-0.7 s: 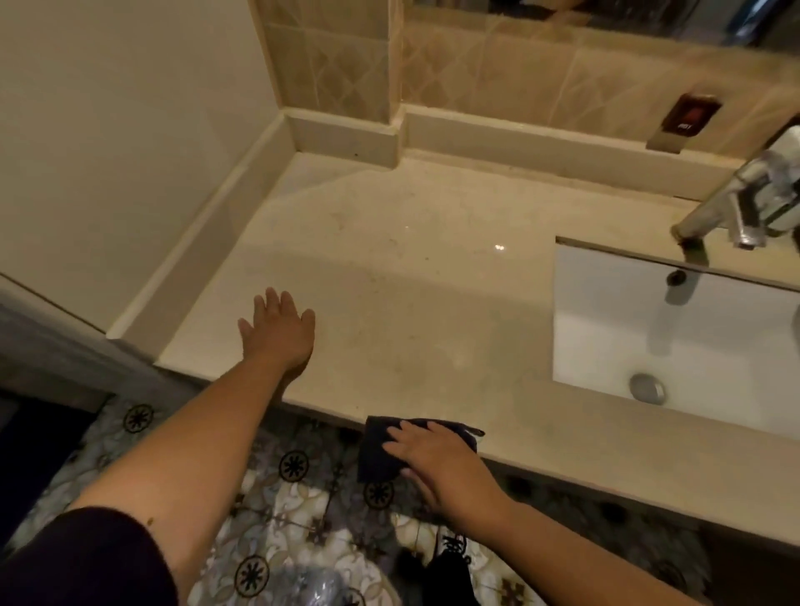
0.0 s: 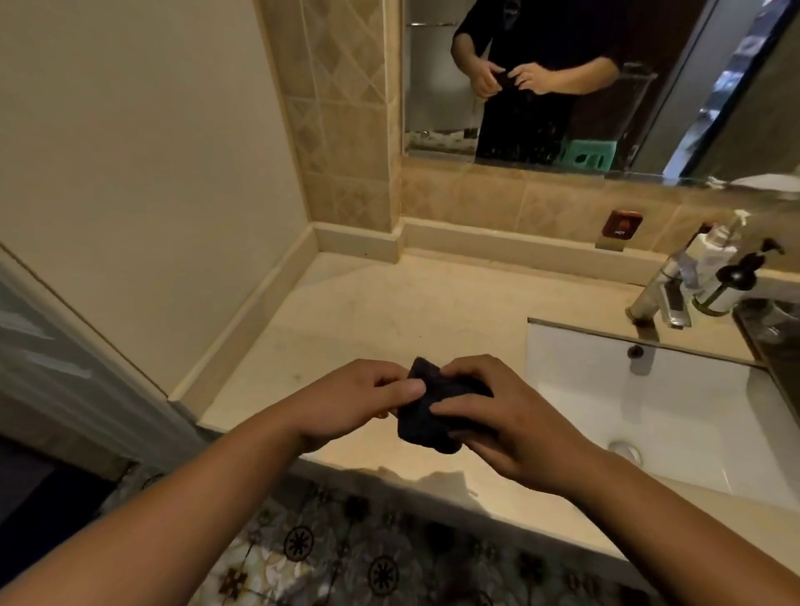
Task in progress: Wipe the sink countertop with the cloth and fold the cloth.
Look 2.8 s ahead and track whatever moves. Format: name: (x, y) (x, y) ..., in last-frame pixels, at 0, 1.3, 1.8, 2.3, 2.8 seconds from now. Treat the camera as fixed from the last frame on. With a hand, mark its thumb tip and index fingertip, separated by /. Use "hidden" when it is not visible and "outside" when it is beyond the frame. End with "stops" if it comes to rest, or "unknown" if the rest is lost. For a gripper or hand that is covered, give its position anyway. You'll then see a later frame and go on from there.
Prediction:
dark navy cloth: (438, 406) (462, 299) (445, 402) (448, 396) (445, 395)
left hand: (424, 380)/(424, 400) (425, 295)/(437, 290) (404, 437)/(420, 425) (417, 375)/(417, 371) (430, 399)/(427, 369)
right hand: (449, 428)/(428, 401) (502, 301)/(494, 299) (466, 432)/(460, 438) (476, 379)/(476, 375) (446, 417)/(452, 383)

